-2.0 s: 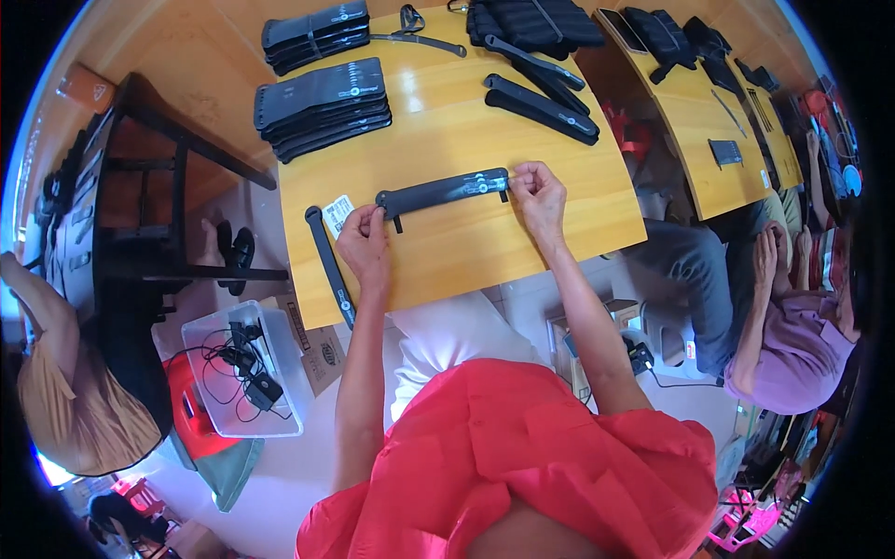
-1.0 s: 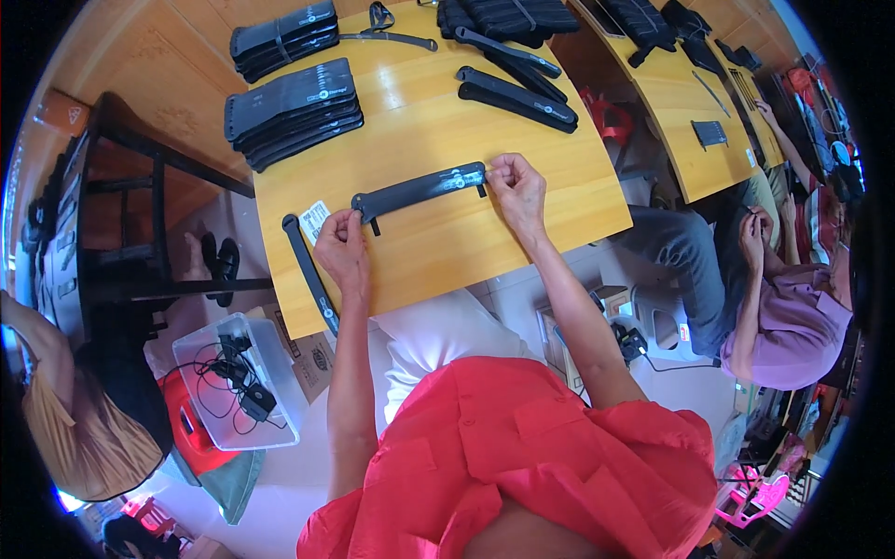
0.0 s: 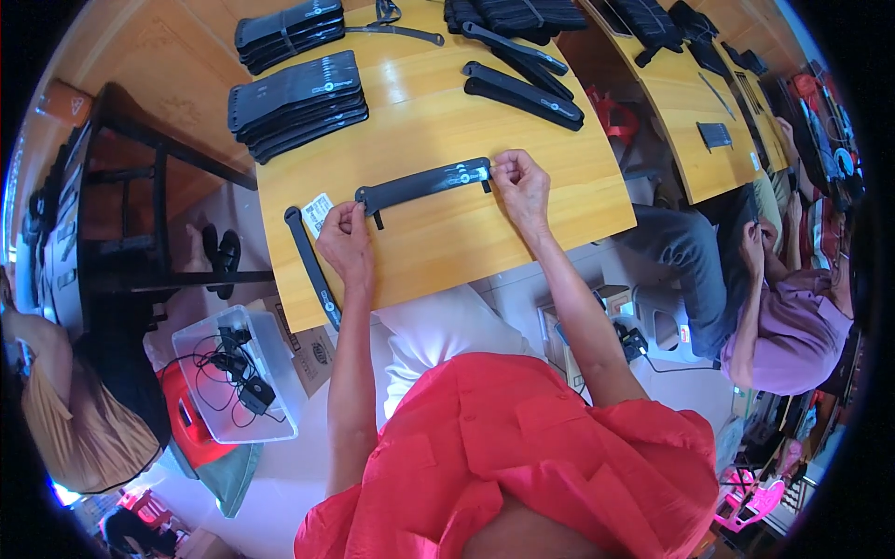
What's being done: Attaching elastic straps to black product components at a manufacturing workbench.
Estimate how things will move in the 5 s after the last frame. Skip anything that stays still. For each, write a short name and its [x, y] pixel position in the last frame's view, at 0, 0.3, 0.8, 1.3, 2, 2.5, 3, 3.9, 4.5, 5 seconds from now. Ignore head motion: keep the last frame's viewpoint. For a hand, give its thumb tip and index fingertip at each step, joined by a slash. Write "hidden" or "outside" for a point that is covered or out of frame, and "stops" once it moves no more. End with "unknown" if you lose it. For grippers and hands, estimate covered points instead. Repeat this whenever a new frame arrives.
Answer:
left hand: [359, 206]/[356, 206] [359, 206]/[357, 208] [359, 207]/[357, 208] [359, 204]/[355, 205] [360, 206]/[356, 207] [359, 205]/[355, 207] [359, 205]/[354, 208] [353, 208]/[346, 203] [415, 230]/[384, 193] [416, 229]/[381, 191]
right hand: [495, 167]/[498, 161] [495, 167]/[497, 161] [494, 168]/[498, 161] [495, 168]/[498, 161] [496, 168]/[497, 162] [496, 167]/[497, 163] [497, 166]/[498, 161] [511, 161]/[509, 159] [470, 201]/[472, 170] [472, 203]/[476, 165]

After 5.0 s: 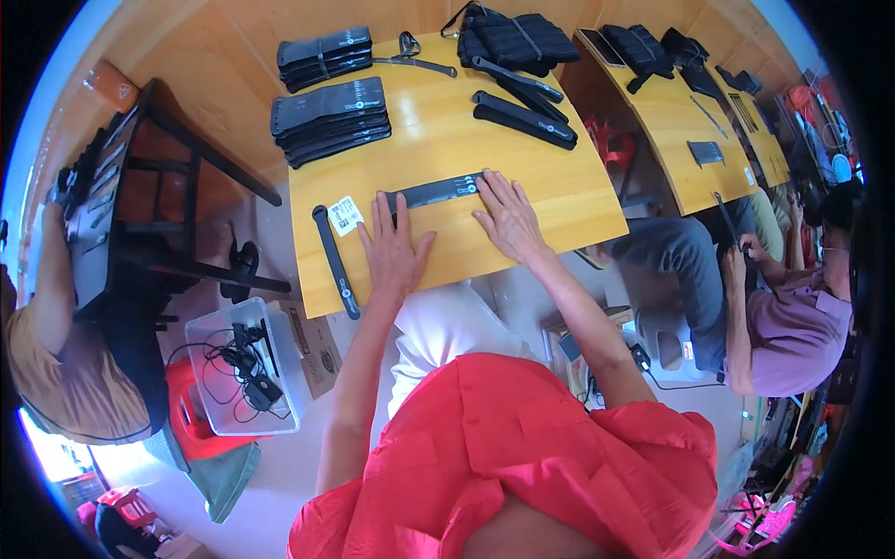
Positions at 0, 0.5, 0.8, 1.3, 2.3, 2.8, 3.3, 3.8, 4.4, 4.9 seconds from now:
bunch of black elastic straps: [334, 260] [334, 260] [334, 260] [333, 261] [363, 278] [363, 244] [360, 243] [350, 244] [354, 248] [369, 248]
left hand: [429, 233]/[400, 198] [443, 236]/[421, 199] [448, 232]/[410, 198] [375, 313]/[359, 296] [380, 300]/[396, 294] [407, 270]/[419, 262] [412, 267]/[422, 261] [419, 266]/[422, 259] [423, 264]/[424, 257] [429, 266]/[433, 256]
right hand: [478, 213]/[483, 179] [474, 216]/[475, 180] [500, 207]/[504, 175] [448, 266]/[442, 240] [406, 319]/[394, 291] [436, 285]/[429, 274] [440, 280]/[435, 271] [440, 279]/[431, 270] [441, 269]/[438, 265] [450, 268]/[442, 258]

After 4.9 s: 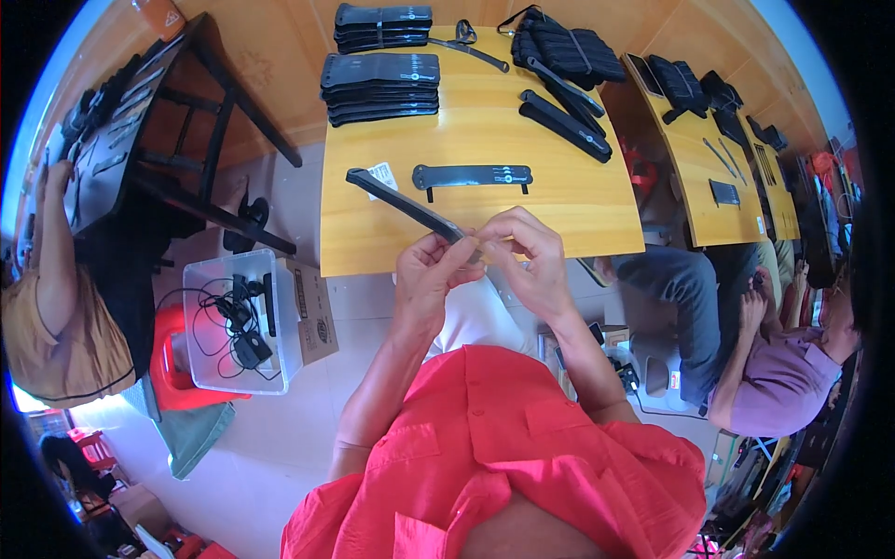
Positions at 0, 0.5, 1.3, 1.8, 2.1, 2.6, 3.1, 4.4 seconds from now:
bunch of black elastic straps: [411, 210] [415, 209] [532, 260] [363, 258] [368, 230] [390, 199] stops
black elastic strap with logo: hidden hidden hidden [688, 202] [621, 210] [570, 236] [505, 285] [475, 204]
left hand: [466, 240]/[469, 233] [476, 248]/[473, 237] [502, 299]/[504, 318] [352, 302]/[368, 324] [357, 249]/[383, 271] [367, 253]/[362, 260] [483, 307]/[487, 303] [417, 204]/[417, 205]
right hand: [488, 245]/[483, 233] [489, 248]/[488, 246] [584, 205]/[585, 195] [721, 187]/[724, 179] [689, 177]/[686, 166] [604, 233]/[593, 219] [566, 262]/[558, 265] [539, 199]/[538, 203]

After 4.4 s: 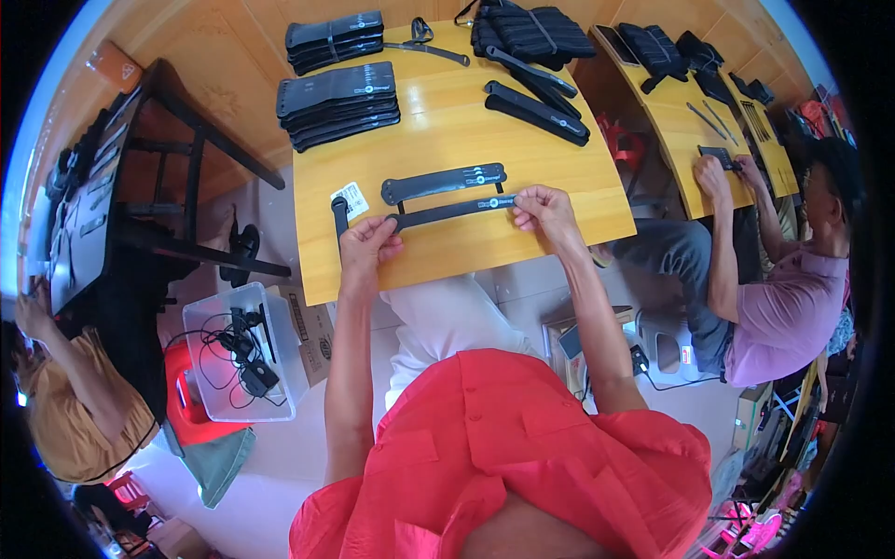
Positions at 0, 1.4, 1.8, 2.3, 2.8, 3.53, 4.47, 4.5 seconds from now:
black elastic strap with logo: [450, 211] [447, 194] stops
right hand: [517, 196]/[516, 200] [506, 181]/[508, 183] stops

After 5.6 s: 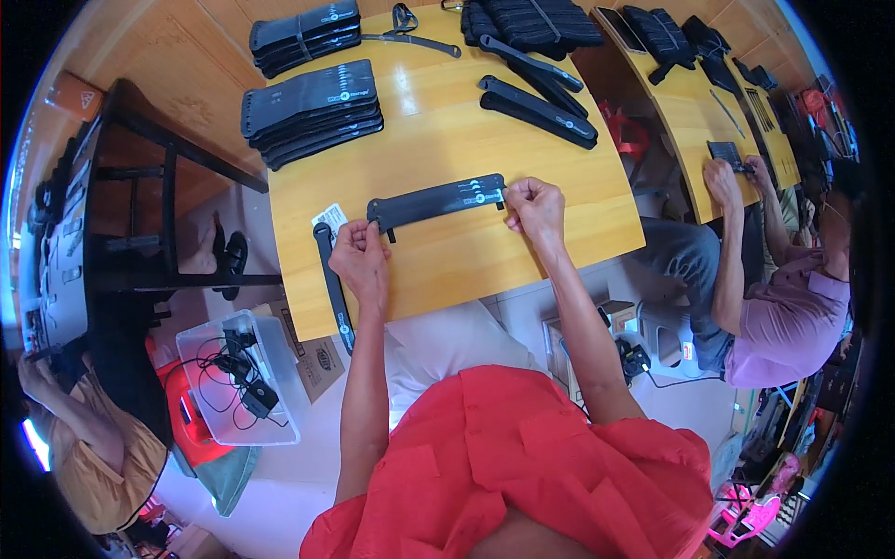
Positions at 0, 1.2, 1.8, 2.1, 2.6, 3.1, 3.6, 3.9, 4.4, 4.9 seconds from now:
bunch of black elastic straps: [333, 286] [333, 286] [333, 286] [333, 286] [333, 286] [333, 286] [333, 278] [362, 287] stops
left hand: [373, 223]/[372, 226] [373, 219]/[372, 224] [369, 218]/[361, 220] [364, 227]/[358, 220] [440, 247]/[407, 205] [420, 248]/[381, 211] [311, 343]/[316, 335] [359, 332]/[381, 320] [406, 309]/[417, 286] [423, 318]/[422, 286]
right hand: [507, 189]/[508, 198] [508, 187]/[509, 198] [505, 184]/[507, 190] [517, 184]/[515, 188] [454, 227]/[465, 182] [474, 218]/[491, 177] [363, 338]/[338, 325] [389, 324]/[360, 308] [458, 337]/[442, 321] [461, 333]/[451, 327]

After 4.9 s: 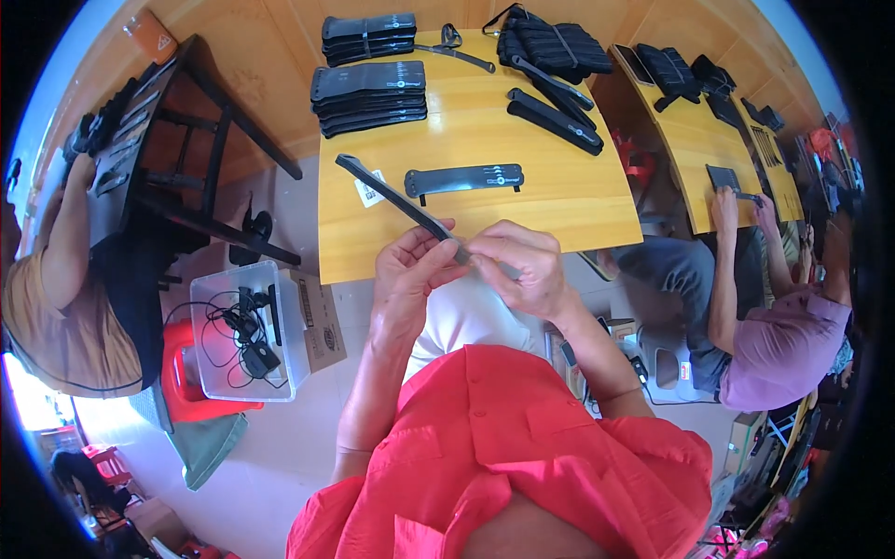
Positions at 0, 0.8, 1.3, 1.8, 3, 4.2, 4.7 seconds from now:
bunch of black elastic straps: [403, 204] [407, 205] [398, 197] [405, 190] [460, 272] [351, 223] [351, 223]
black elastic strap with logo: hidden hidden hidden hidden hidden [563, 224] [487, 269]
left hand: [449, 241]/[450, 223] [453, 245]/[453, 225] [452, 245]/[448, 221] [454, 245]/[444, 249] [452, 297]/[448, 335] [363, 274]/[375, 288] [471, 301]/[472, 288]
right hand: [480, 256]/[473, 244] [482, 257]/[477, 251] [477, 264]/[469, 251] [469, 255]/[470, 250] [464, 294]/[478, 312] [610, 226]/[604, 220] [545, 248]/[533, 234]

